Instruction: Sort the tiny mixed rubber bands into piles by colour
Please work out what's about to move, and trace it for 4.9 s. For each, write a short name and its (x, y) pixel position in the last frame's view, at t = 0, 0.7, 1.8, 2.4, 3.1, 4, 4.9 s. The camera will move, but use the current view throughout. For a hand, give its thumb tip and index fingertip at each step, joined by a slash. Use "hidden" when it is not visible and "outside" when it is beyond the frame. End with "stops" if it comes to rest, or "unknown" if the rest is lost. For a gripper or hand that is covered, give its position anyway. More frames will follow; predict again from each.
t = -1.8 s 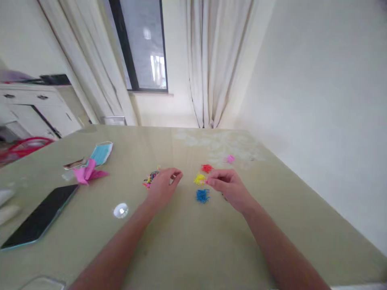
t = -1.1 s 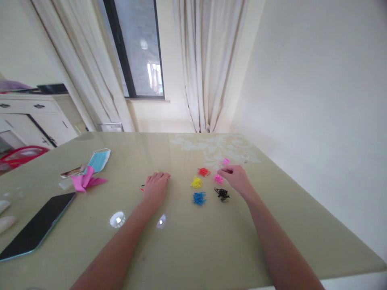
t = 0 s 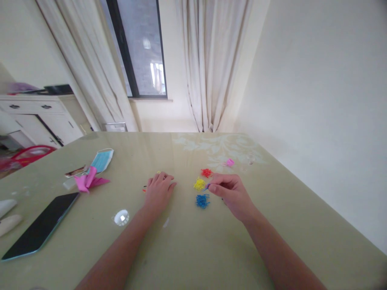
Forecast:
blue rubber band: (207, 187) (202, 197) hidden hidden hidden hidden hidden
yellow rubber band: hidden hidden (195, 188) (210, 184) (201, 182) hidden hidden
red rubber band: hidden hidden hidden hidden hidden (192, 187) (212, 181)
left hand: (174, 182)/(174, 180) (169, 182)/(171, 182) (195, 189)/(192, 190) (180, 177)/(180, 181) (172, 183)/(172, 184) (191, 187)/(191, 187) (167, 182)/(169, 184)
right hand: (208, 187)/(209, 188) (203, 197)/(204, 200) (195, 191)/(196, 192) (211, 184)/(212, 186) (204, 181)/(203, 183) (193, 189)/(193, 189) (215, 182)/(217, 183)

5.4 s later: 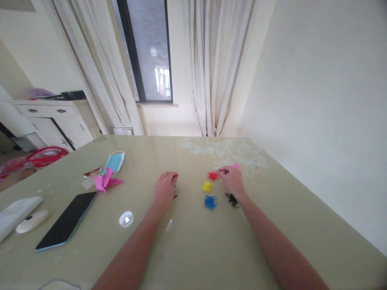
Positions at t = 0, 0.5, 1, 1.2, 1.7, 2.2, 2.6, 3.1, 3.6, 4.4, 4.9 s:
black rubber band: hidden (195, 188) (196, 190) (196, 191) (202, 187) (217, 186) (232, 198) hidden hidden hidden hidden
blue rubber band: hidden hidden hidden hidden hidden (181, 180) (181, 180) (183, 184) (198, 189) (207, 188) (207, 189)
left hand: (176, 176)/(179, 177) (195, 183)/(194, 182) (198, 185)/(194, 184) (198, 184)/(195, 185) (193, 182)/(193, 184) (177, 185)/(178, 185) (177, 184)/(177, 185) (179, 182)/(181, 183) (196, 189)/(197, 192) (175, 183)/(177, 184) (175, 183)/(176, 184)
right hand: (216, 171)/(217, 174) (196, 191)/(198, 190) (198, 192)/(199, 193) (201, 189)/(202, 192) (203, 190)/(205, 194) (217, 188)/(220, 190) (232, 197)/(240, 199) (212, 182)/(218, 186) (200, 188)/(201, 191) (209, 187)/(209, 189) (209, 188)/(210, 191)

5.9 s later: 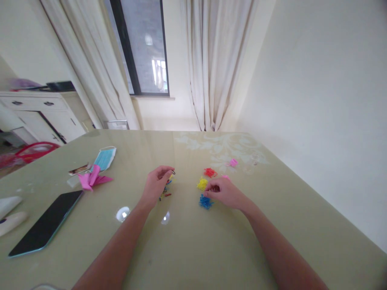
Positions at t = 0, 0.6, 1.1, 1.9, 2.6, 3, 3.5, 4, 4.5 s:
black rubber band: (174, 172) (194, 185) (213, 188) (233, 195) hidden hidden hidden hidden hidden
yellow rubber band: hidden hidden hidden hidden (199, 184) (207, 180) (204, 180) hidden hidden
left hand: (176, 169)/(174, 170) (194, 183)/(191, 183) (181, 180)/(182, 179) (174, 180)/(176, 181) (197, 191)/(196, 193) (176, 182)/(178, 179) (172, 182)/(177, 183) (174, 179)/(177, 179) (193, 185)/(191, 183)
right hand: (204, 194)/(207, 197) (195, 187)/(196, 189) (213, 189)/(216, 191) (236, 195)/(240, 198) (197, 189)/(199, 190) (208, 182)/(209, 185) (205, 178)/(206, 182) (206, 180)/(207, 184) (194, 187)/(195, 188)

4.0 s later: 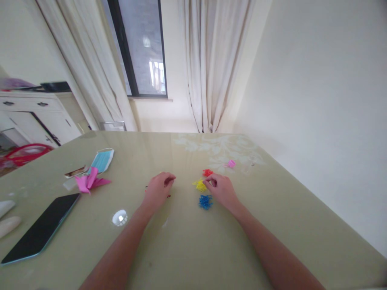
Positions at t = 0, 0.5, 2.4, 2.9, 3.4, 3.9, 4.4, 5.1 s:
blue rubber band: hidden (191, 188) (200, 202) hidden hidden hidden hidden hidden
pink rubber band: hidden hidden hidden (195, 188) (208, 184) (221, 177) hidden hidden
left hand: (173, 181)/(176, 180) (193, 186)/(190, 184) unknown
right hand: (205, 181)/(206, 185) (194, 188)/(194, 189) (199, 200)/(202, 203) (196, 189)/(197, 191) (209, 184)/(211, 186) (221, 175)/(222, 178) (224, 176)/(226, 179) (197, 189)/(199, 192)

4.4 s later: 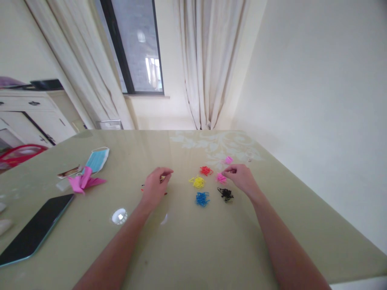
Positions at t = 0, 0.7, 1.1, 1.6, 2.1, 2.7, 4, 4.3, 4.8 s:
yellow rubber band: hidden (192, 183) (201, 188) (199, 183) hidden hidden hidden hidden hidden
yellow rubber band: hidden hidden hidden hidden hidden (190, 185) (200, 177) (198, 180) hidden
left hand: (170, 174)/(173, 173) (188, 179)/(189, 180) (169, 183)/(168, 179) (166, 179)/(169, 181) (164, 180)/(167, 182) (191, 185)/(189, 185) (186, 182)/(183, 182) (187, 183)/(183, 183) (191, 185)/(186, 186)
right hand: (222, 172)/(223, 175) (194, 187)/(196, 189) (201, 188)/(204, 191) (202, 181)/(203, 184) (202, 180)/(204, 184) (191, 184)/(192, 185) (202, 177)/(202, 180) (200, 179)/(200, 181) (191, 186)/(192, 188)

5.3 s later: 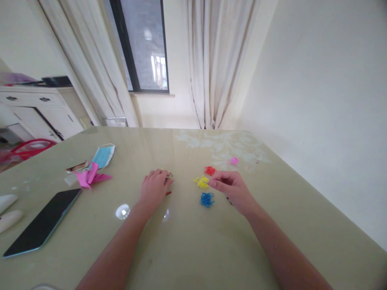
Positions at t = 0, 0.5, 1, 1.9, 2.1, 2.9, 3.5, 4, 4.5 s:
blue rubber band: (207, 184) (207, 197) hidden hidden hidden hidden hidden hidden hidden
red rubber band: hidden hidden hidden (195, 186) (197, 183) (215, 171) hidden hidden hidden
left hand: (171, 179)/(171, 179) (168, 178)/(170, 182) (174, 173)/(173, 176) (196, 184)/(194, 188) (193, 181)/(192, 186) (173, 179)/(174, 181) (184, 175)/(185, 176) (196, 182)/(194, 184) (179, 181)/(181, 178)
right hand: (209, 181)/(210, 186) (205, 195)/(209, 200) (203, 191)/(208, 195) (197, 188)/(196, 189) (201, 185)/(199, 187) (215, 170)/(215, 174) (211, 170)/(210, 174) (196, 187)/(196, 188) (203, 182)/(204, 186)

